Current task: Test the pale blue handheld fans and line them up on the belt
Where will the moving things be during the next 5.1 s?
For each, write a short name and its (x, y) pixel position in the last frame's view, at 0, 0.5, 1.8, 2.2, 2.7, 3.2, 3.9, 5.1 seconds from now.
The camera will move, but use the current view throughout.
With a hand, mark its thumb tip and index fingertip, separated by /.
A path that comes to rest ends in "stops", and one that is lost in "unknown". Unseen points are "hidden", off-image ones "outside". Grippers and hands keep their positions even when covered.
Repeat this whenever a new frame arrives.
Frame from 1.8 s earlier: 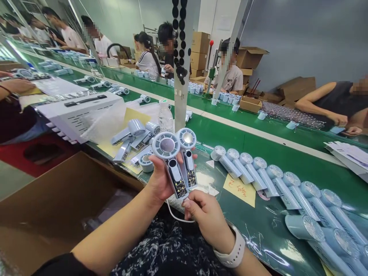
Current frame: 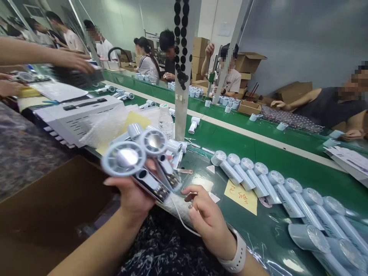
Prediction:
pale blue handheld fan: (135, 170) (64, 185) (176, 212) (223, 230) (181, 192) (195, 184) (190, 190) (194, 191)
pale blue handheld fan: (161, 156) (92, 169) (200, 201) (229, 200) (226, 202) (223, 197) (223, 207) (234, 200)
white charging cable: (184, 225) (171, 208) (168, 183) stops
left hand: (87, 175)/(149, 170) (12, 193)/(89, 184) (168, 196)/(181, 223) outside/(235, 237) (188, 211)/(189, 187) (204, 203)/(201, 187) (198, 198)/(200, 189) (196, 188)/(194, 184)
right hand: (188, 207)/(193, 220) (173, 176)/(169, 174) (211, 167)/(201, 166) (231, 247)/(220, 210) (220, 214)/(211, 203) (219, 213)/(214, 198) (220, 212)/(213, 208) (234, 211)/(225, 201)

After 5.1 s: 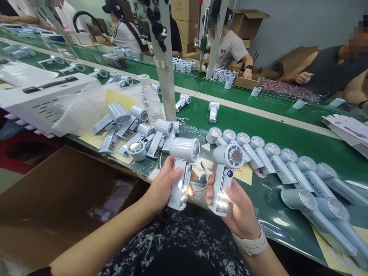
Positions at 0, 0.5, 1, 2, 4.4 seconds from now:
pale blue handheld fan: (182, 170) (190, 162) (198, 178) (203, 183) hidden
pale blue handheld fan: (225, 175) (241, 180) (228, 183) (234, 184) hidden
left hand: (183, 167)/(184, 163) (200, 169)/(195, 162) (200, 178)/(209, 172) (201, 189)/(211, 171) unknown
right hand: (225, 185)/(216, 176) (218, 183)/(221, 183) (238, 175)/(220, 173) (244, 175)/(229, 172) unknown

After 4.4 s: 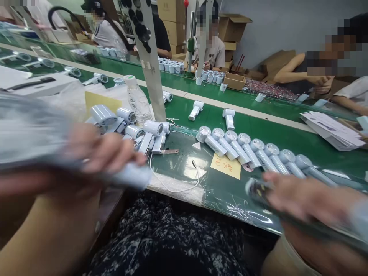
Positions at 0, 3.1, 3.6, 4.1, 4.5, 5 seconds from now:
white charging cable: (173, 192) (173, 192) (173, 192) (174, 195) (168, 201) (169, 208)
pale blue handheld fan: (197, 110) (206, 114) (181, 150) (149, 143) (147, 145) (148, 147)
pale blue handheld fan: (229, 119) (219, 113) (198, 136) (165, 134) (166, 136) (168, 136)

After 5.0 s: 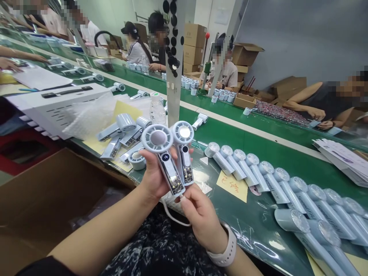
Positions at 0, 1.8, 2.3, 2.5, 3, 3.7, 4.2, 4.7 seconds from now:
pale blue handheld fan: (164, 156) (196, 178) (197, 170) (200, 172) (197, 171) stops
pale blue handheld fan: (185, 149) (221, 174) (223, 181) (222, 182) (223, 182) (224, 185) stops
left hand: (143, 147)/(175, 158) (195, 179)/(200, 169) (205, 191)/(207, 177) (207, 191)/(206, 182) (204, 191)/(205, 177) (200, 187)/(200, 182) (203, 185)/(200, 177) (202, 185)/(199, 175)
right hand: (181, 197)/(182, 209) (214, 192)/(210, 177) (220, 195)/(219, 178) (219, 194)/(219, 177) (219, 195)/(219, 178) (223, 195)/(219, 185) (219, 195)/(216, 184) (220, 194)/(216, 184)

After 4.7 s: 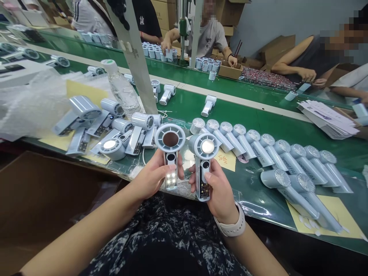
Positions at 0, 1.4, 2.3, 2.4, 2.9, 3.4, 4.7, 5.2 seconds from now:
pale blue handheld fan: (171, 153) (183, 160) (122, 159) (136, 155) (197, 165) (186, 170) (79, 162) (135, 171)
pale blue handheld fan: (204, 163) (210, 167) (209, 166) (208, 164) (235, 179) (218, 172) (287, 196) (247, 184)
left hand: (180, 165)/(178, 155) (181, 164)/(184, 150) (116, 157)/(140, 158) (128, 156)/(151, 154) (196, 167)/(201, 153) (184, 173)/(184, 160) (129, 182)/(128, 172) unknown
right hand: (202, 170)/(198, 162) (219, 158)/(201, 160) (219, 167)/(207, 157) (220, 162)/(206, 157) (248, 163)/(222, 179) (232, 162)/(216, 155) (242, 191)/(254, 179) unknown

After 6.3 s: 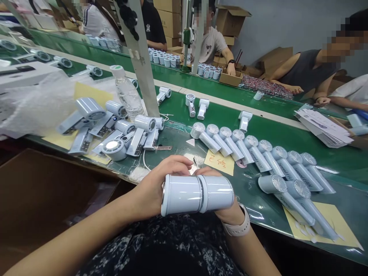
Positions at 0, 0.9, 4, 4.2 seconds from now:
pale blue handheld fan: (182, 194) (184, 220) hidden hidden
pale blue handheld fan: (217, 192) (210, 180) hidden hidden
pale blue handheld fan: (245, 120) (245, 120) (231, 101) (196, 125)
pale blue handheld fan: (204, 108) (204, 108) (224, 103) (180, 137)
left hand: (187, 203)/(190, 179) (185, 214)/(189, 197) (138, 153)/(148, 153) (165, 148)/(180, 140)
right hand: (204, 194)/(197, 181) (192, 198)/(199, 171) (224, 113)/(226, 118) (190, 157)/(197, 145)

